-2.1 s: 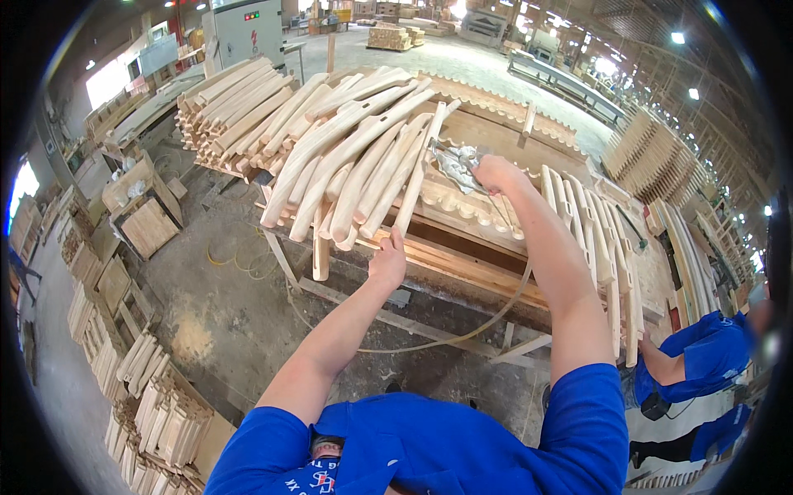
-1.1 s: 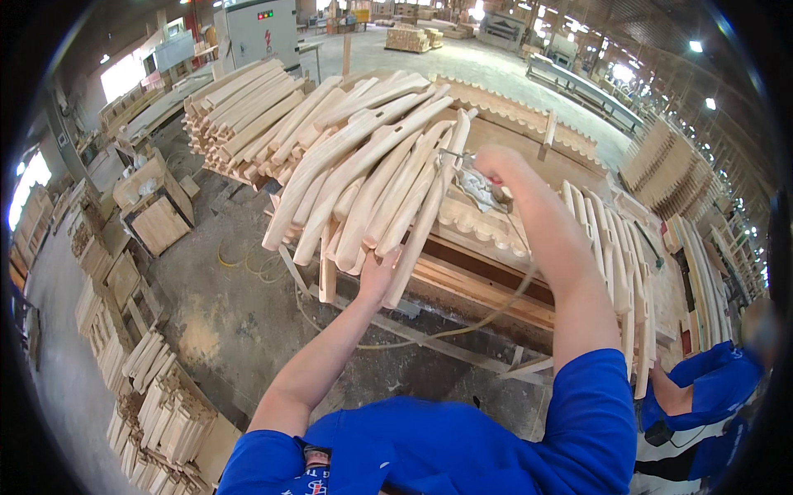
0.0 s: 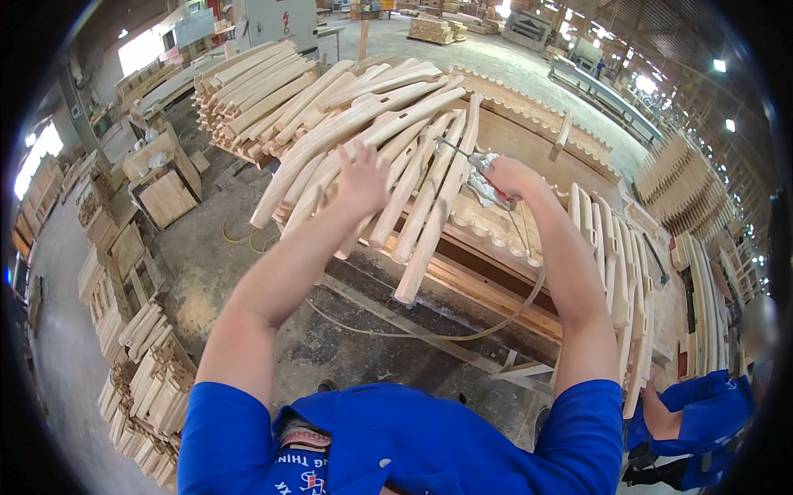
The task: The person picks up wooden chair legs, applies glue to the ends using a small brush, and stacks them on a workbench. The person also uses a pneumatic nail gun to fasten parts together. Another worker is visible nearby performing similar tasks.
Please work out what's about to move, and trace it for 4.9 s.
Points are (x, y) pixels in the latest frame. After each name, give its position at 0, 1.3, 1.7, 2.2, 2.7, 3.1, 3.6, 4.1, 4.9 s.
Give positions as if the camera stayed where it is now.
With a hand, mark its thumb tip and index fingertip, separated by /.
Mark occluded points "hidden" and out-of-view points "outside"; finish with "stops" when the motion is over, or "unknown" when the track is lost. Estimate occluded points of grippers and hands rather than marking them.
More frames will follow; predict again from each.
red-handled pneumatic air gun: (483, 167) (418, 98) (436, 102) (462, 105) (435, 109) (488, 117) (445, 133) (463, 141) (425, 145)
long curved wooden chair leg: (322, 136) (325, 121) (339, 127) (383, 113) (328, 128) (348, 136) (334, 143) (366, 143) (337, 127)
long curved wooden chair leg: (365, 146) (359, 148) (359, 148) (359, 148) (359, 148) (354, 146) (393, 190) stops
short wooden chair part: hidden hidden hidden hidden hidden hidden (414, 91) (414, 91) (346, 60)
left hand: (384, 190)/(381, 159) (310, 148)/(305, 128) (319, 144)/(318, 136) (342, 149)/(326, 126) (275, 179)/(268, 159) (354, 193)/(337, 175) (309, 177)/(293, 151) (342, 160)/(323, 133) (341, 90)/(341, 73)
right hand: (490, 171)/(498, 184) (421, 99)/(437, 117) (449, 100)/(458, 113) (471, 112)/(467, 112) (444, 115)/(444, 121) (492, 116)/(499, 123) (448, 135)/(455, 149) (475, 147)/(477, 163) (427, 153)/(440, 165)

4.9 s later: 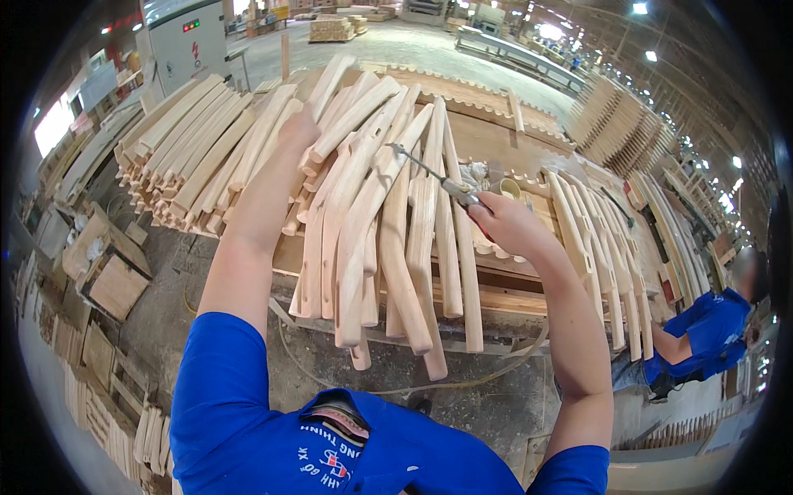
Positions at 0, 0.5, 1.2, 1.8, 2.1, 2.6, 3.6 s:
red-handled pneumatic air gun: (463, 196) (463, 195) (385, 129) (381, 137) (444, 151) (536, 250) (434, 467)
long curved wooden chair leg: (347, 186) (347, 186) (345, 204) (328, 227) stops
short wooden chair part: (322, 93) (332, 114) hidden hidden hidden hidden hidden
short wooden chair part: (354, 118) (376, 117) (335, 141) (335, 141) hidden hidden hidden
left hand: (314, 129)/(308, 108) (356, 124)/(348, 126) (342, 256)/(332, 223) (318, 450)/(302, 440) (351, 472)/(334, 458) (335, 478)/(324, 461) (424, 493)/(426, 492)
right hand: (473, 208)/(481, 214) (474, 210)/(482, 214) (414, 127)/(411, 129) (390, 129)/(383, 128) (451, 146)/(460, 152) (538, 246)/(544, 256) (458, 464)/(439, 442)

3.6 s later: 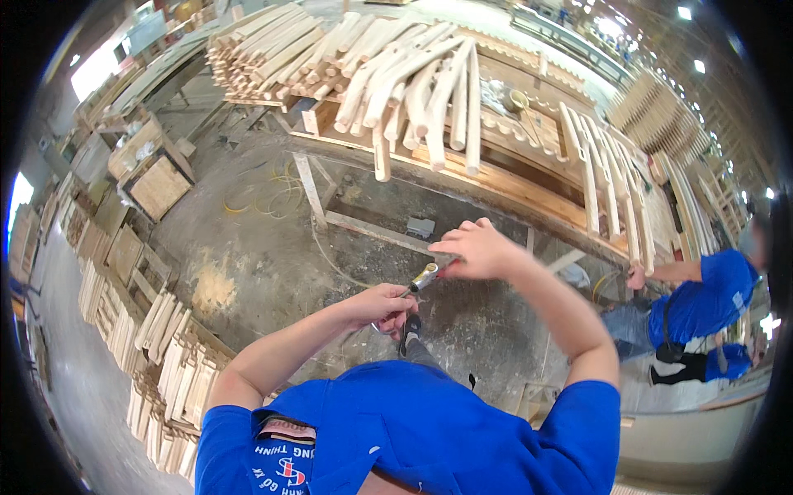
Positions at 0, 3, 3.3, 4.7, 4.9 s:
red-handled pneumatic air gun: (428, 275) hidden hidden (256, 127) (249, 124)
right hand: (452, 277)/(435, 249) (287, 123)/(288, 123) (333, 35)/(319, 33) (351, 295)/(357, 297) (378, 324)/(382, 328)

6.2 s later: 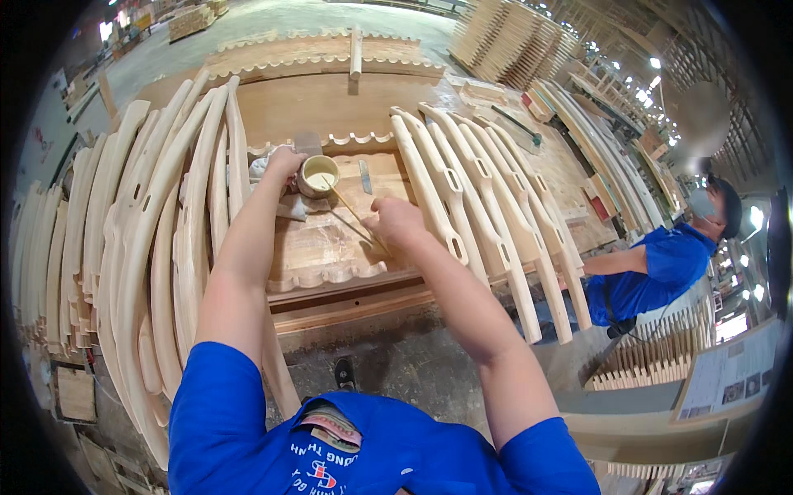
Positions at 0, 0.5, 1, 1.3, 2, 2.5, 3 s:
round glue cup: (317, 177) (295, 159) (521, 217) (535, 231) (526, 204) (530, 195) (539, 240)
thin wooden glue brush: (353, 213) (464, 123) (649, 234) (612, 211) (566, 191) (547, 188) (549, 155)
left hand: (307, 155)/(299, 165) (276, 154)/(274, 150) (506, 202)/(507, 200) (522, 210)/(526, 211) (507, 193)/(506, 188) (513, 186)/(512, 182) (524, 237)/(524, 226)
right hand: (370, 220)/(377, 211) (494, 175)/(478, 151) (658, 252)/(648, 244) (624, 225)/(616, 222) (588, 192)/(584, 191) (564, 183)/(563, 193) (570, 144)/(565, 152)

